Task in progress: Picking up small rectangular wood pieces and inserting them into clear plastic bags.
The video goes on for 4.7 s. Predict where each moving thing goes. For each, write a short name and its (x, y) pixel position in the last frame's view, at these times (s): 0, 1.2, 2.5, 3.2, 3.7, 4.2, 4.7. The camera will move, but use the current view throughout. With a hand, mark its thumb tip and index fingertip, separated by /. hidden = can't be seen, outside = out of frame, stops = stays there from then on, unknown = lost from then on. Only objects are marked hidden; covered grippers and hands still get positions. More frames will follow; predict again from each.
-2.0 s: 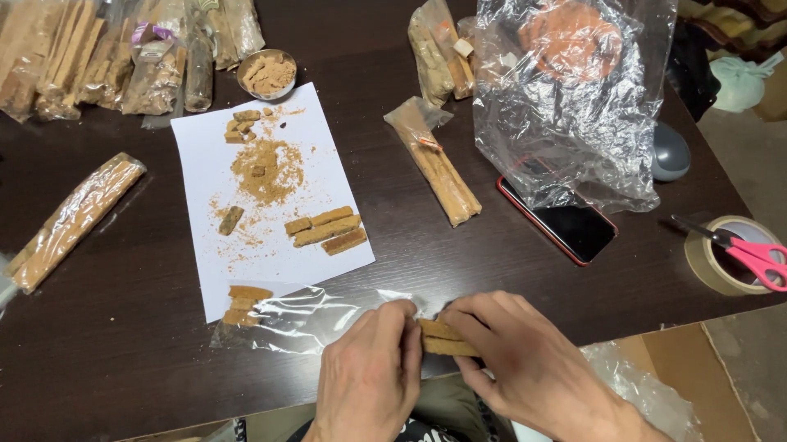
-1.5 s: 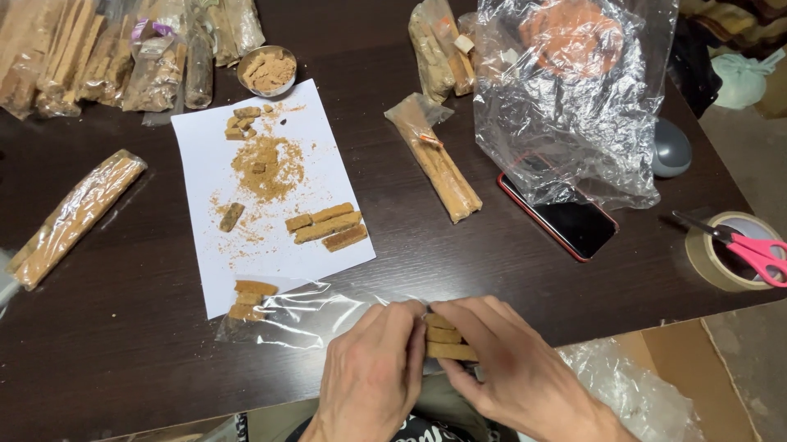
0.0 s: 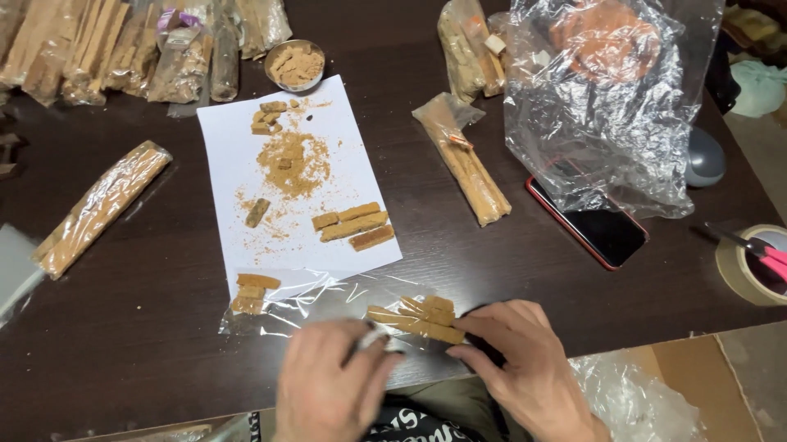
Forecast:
clear plastic sleeve bag: (344, 309) (344, 302) (347, 315) (338, 308) (336, 310) (333, 310) (327, 317)
bunch of tan wood sticks: (416, 319) (441, 322) (376, 335) (369, 322) (355, 319) (339, 316) (327, 320)
left hand: (407, 363)/(382, 344) (433, 316)/(417, 323) (379, 373)/(365, 360) (424, 415)/(375, 362) (399, 375)/(386, 376) (392, 399)/(391, 391) (373, 398)/(374, 400)
right hand: (451, 350)/(460, 333) (449, 337)/(449, 337) (440, 343)/(433, 321) (414, 360)/(420, 337) (402, 353)/(426, 344) (402, 336)/(418, 342) (382, 357)/(398, 323)

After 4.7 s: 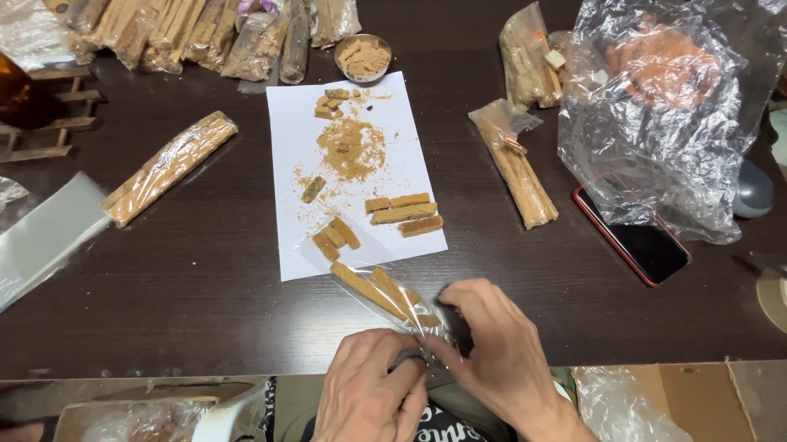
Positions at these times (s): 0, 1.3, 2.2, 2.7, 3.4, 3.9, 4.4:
clear plastic sleeve bag: (379, 292) (382, 287) (384, 285) (380, 282) (381, 282) (383, 284) (401, 294)
bunch of tan wood sticks: (379, 295) (382, 291) (382, 287) (382, 287) (376, 280) (365, 270) (371, 255)
left hand: (422, 371)/(419, 375) (371, 327)/(399, 307) (372, 331)/(395, 307) (372, 333)/(399, 307) (383, 329)/(395, 307) (406, 311)/(395, 298) (401, 286)/(390, 267)
right hand: (425, 338)/(444, 307) (417, 315)/(442, 313) (425, 315)/(427, 312) (414, 298)/(416, 299) (440, 321)/(407, 295) (436, 330)/(449, 327) (452, 337)/(463, 352)

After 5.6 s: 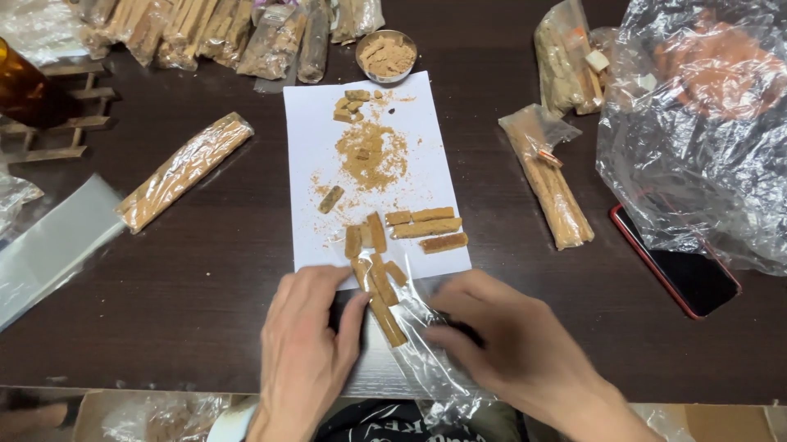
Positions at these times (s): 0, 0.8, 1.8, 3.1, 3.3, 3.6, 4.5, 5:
clear plastic sleeve bag: (401, 314) (401, 319) (408, 304) (420, 305) (415, 302) (415, 301) (397, 295) (395, 292)
short reddish-brown wood piece: (444, 243) (444, 243) (444, 246) (507, 341) (498, 343) (476, 326) (449, 326) (454, 322)
left hand: (364, 296)/(352, 273) (384, 306)/(375, 271) (346, 288)/(380, 266) (499, 357)/(502, 333) (496, 356)/(498, 341) (503, 353)/(511, 361) (450, 382)/(444, 385) (451, 384)/(446, 382)
right hand: (430, 335)/(436, 317) (407, 316)/(411, 296) (452, 254)/(454, 237) (520, 361)/(534, 309) (507, 362)/(515, 309) (512, 361)/(515, 312) (478, 353)/(485, 316) (479, 348)/(485, 315)

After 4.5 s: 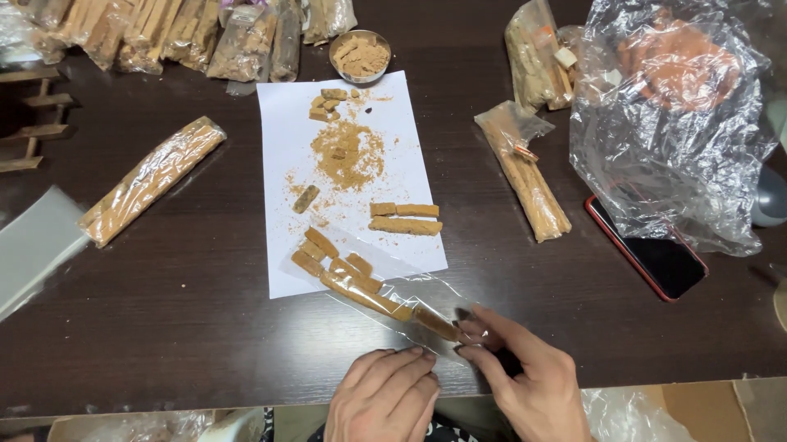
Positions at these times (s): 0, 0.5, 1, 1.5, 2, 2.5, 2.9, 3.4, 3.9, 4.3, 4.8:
clear plastic sleeve bag: (384, 295) (382, 292) (386, 290) (394, 293) (395, 294) (387, 292) (383, 293) (384, 291) (378, 285) (372, 284) (379, 287)
bunch of tan wood sticks: (364, 290) (364, 290) (366, 289) (374, 290) (368, 287) (368, 288) (376, 298) (386, 301) (378, 298) (370, 291) (379, 297)
short reddish-brown wood piece: (437, 323) (441, 319) (447, 315) (439, 304) (432, 297) (416, 292) (413, 294) (414, 297) (400, 296) (390, 290) (400, 296)
long tan wood stick: (406, 226) (406, 226) (406, 226) (406, 226) (406, 226) (406, 226) (406, 226) (406, 226) (406, 226) (406, 226) (426, 232)
left hand: (441, 379)/(435, 382) (442, 381)/(437, 379) (388, 334)/(380, 319) (379, 303)/(373, 291) (369, 226)/(357, 224) (335, 296)/(328, 272) (330, 300)/(375, 271) (343, 294)/(386, 271) (336, 290)/(382, 268) (364, 241)/(372, 237) (395, 225)/(407, 234)
right hand: (466, 348)/(472, 311) (467, 343)/(472, 309) (473, 333)/(469, 296) (467, 320)/(464, 320) (461, 313)/(467, 323) (451, 315)/(442, 303) (447, 319)/(422, 290) (429, 330)/(409, 290) (423, 301)/(401, 300) (439, 297)/(409, 301) (491, 320)/(480, 274)

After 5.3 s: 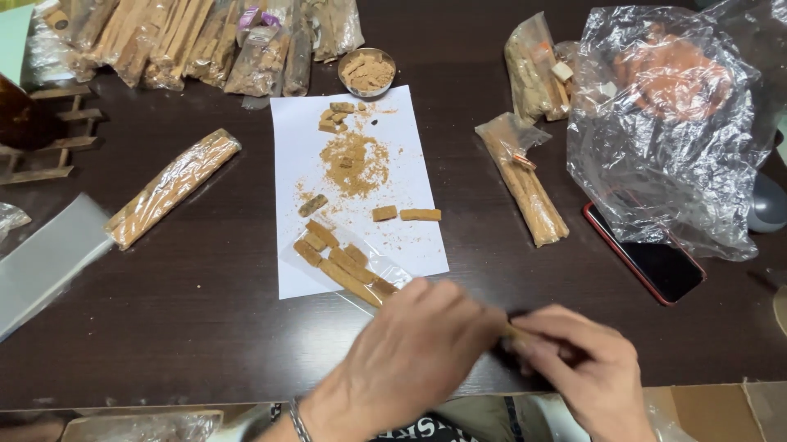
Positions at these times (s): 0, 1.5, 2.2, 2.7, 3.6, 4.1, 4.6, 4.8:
long tan wood stick: (516, 333) (437, 304) (419, 287) (397, 278) (390, 277) (385, 275) (398, 275) (396, 273)
left hand: (484, 334)/(483, 338) (463, 363)/(461, 332) (327, 281)/(332, 262) (306, 294)/(332, 268) (298, 290)/(326, 266) (316, 271)/(312, 246) (304, 244)/(321, 229) (317, 234)/(312, 231)
right hand: (520, 344)/(514, 332) (473, 329)/(470, 315) (449, 307)/(446, 296) (427, 302)/(425, 282) (424, 298)/(413, 282) (424, 293)/(409, 280) (443, 291)/(430, 277) (433, 290)/(425, 273)

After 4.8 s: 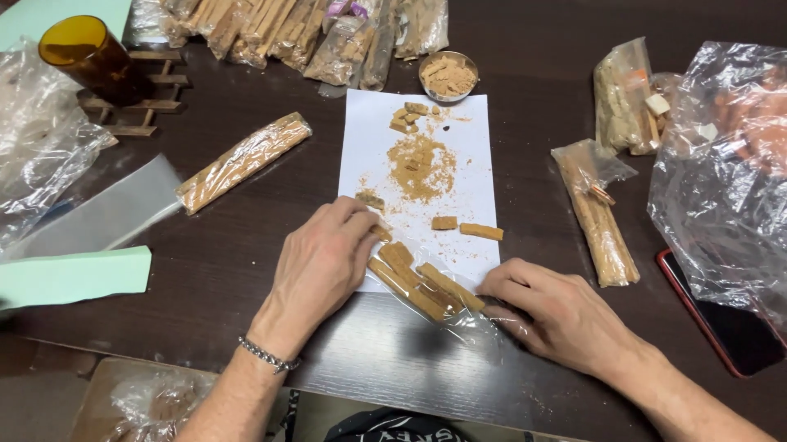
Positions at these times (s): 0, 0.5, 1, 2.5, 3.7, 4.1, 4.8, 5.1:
clear plastic sleeve bag: (425, 282) (427, 281) (418, 280) (424, 287) (428, 286) (431, 288) (448, 286) (444, 289)
bunch of tan wood sticks: (406, 282) (408, 282) (398, 282) (412, 292) (418, 293) (419, 291) (445, 290) (421, 285)
short reddish-brown wood piece: (438, 296) (440, 297) (425, 290) (442, 293) (449, 291) (453, 291) (466, 286) (460, 288)
long tan wood stick: (450, 287) (444, 284) (428, 277) (443, 276) (441, 271) (443, 273) (466, 273) (449, 271)
left hand: (378, 234)/(373, 230) (376, 240)/(361, 240) (356, 233)/(363, 228) (386, 294)/(395, 232) (398, 311)/(421, 238) (402, 307)/(427, 241) (461, 334)/(455, 264) (434, 363)/(410, 310)
right hand: (487, 313)/(481, 294) (475, 306)/(480, 302) (458, 302)/(490, 311) (480, 291)/(510, 299) (482, 289)/(476, 274) (482, 299)/(484, 270) (500, 244)/(507, 205) (502, 239)/(504, 205)

